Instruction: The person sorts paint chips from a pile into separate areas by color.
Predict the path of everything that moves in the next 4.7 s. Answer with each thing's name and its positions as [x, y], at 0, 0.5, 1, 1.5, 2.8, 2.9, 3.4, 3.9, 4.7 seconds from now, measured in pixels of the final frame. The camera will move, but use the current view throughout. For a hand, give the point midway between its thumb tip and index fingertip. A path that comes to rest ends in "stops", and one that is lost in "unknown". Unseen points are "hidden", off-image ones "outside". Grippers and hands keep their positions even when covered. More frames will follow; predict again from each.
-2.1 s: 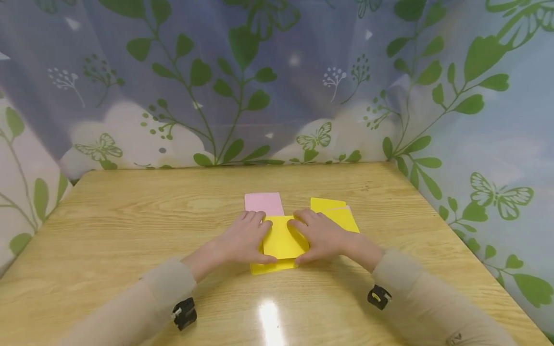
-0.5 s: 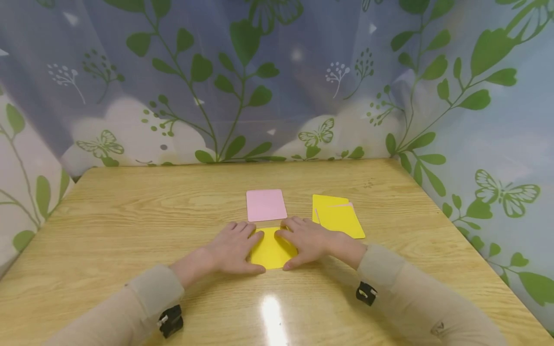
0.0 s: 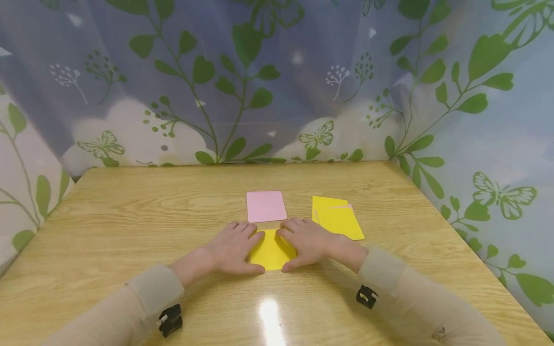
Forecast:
left hand: [265, 246] [276, 236] [304, 226] [327, 224] [329, 222] [329, 221] stops
right hand: [280, 246] [301, 231] [330, 224] [344, 223] [342, 220] [342, 219] [340, 221] [337, 219] [333, 217]

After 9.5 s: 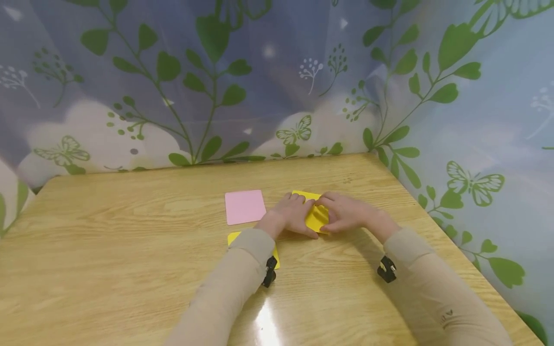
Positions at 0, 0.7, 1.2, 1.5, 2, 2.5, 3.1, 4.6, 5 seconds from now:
yellow paint chip: [316, 216] [317, 217] [315, 218] [312, 218] [311, 217] [309, 217] [311, 217] [309, 209] [296, 206]
left hand: [315, 216] [316, 216] [310, 216] [305, 218] [303, 215] [303, 216] [305, 216] [302, 210] [289, 208]
right hand: [316, 215] [319, 216] [319, 214] [318, 215] [315, 214] [314, 213] [315, 214] [315, 211] [301, 209]

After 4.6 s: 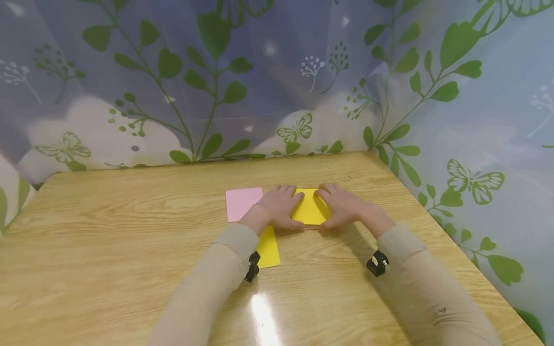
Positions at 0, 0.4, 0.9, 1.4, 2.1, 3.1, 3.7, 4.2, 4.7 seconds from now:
yellow paint chip: [309, 207] [297, 204] [276, 214] [258, 237] [254, 247] stops
pink paint chip: [317, 224] [317, 224] [317, 224] [317, 224] [317, 224] [317, 224] [310, 214] stops
left hand: [303, 208] [290, 206] [265, 218] [249, 239] [244, 247] [271, 213] [301, 211] [305, 212] [305, 213]
right hand: [315, 209] [302, 206] [283, 216] [266, 238] [258, 247] [302, 212] [316, 211] stops

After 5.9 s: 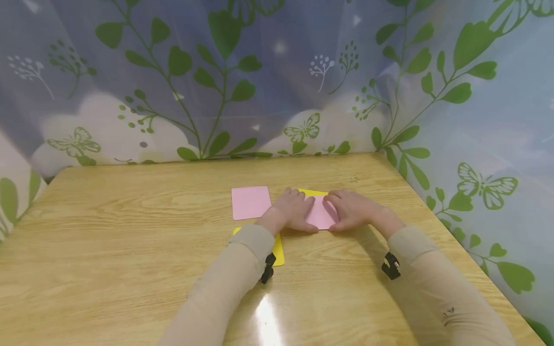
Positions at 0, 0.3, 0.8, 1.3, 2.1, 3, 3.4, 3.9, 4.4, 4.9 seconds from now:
pink paint chip: [321, 212] [320, 212] [312, 204] [291, 201] [260, 198] [255, 202] stops
yellow paint chip: [314, 193] [314, 193] [314, 193] [314, 193] [314, 193] [314, 193] [314, 193] [314, 193] [314, 193] [317, 208]
left hand: [313, 212] [312, 213] [304, 207] [288, 204] [254, 203] [252, 202] [253, 203] [261, 195] [288, 200] [313, 206]
right hand: [325, 211] [324, 211] [315, 204] [297, 203] [271, 201] [265, 204] [266, 205] [286, 197] [313, 203] [321, 205]

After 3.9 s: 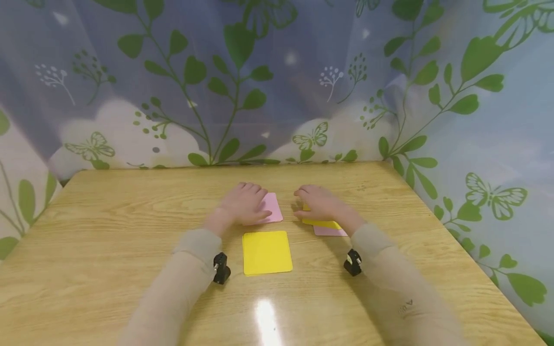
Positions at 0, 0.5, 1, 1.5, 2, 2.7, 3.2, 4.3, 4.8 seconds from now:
yellow paint chip: [321, 213] [321, 213] [330, 213] [331, 214] [327, 215] [327, 215] [327, 215] [327, 218] [331, 223]
left hand: [270, 201] [296, 206] [321, 213] [320, 214] [318, 214] [317, 213] [317, 214] [315, 218] [322, 220]
right hand: [294, 202] [320, 209] [328, 211] [328, 212] [326, 212] [325, 213] [324, 213] [326, 218] [326, 220]

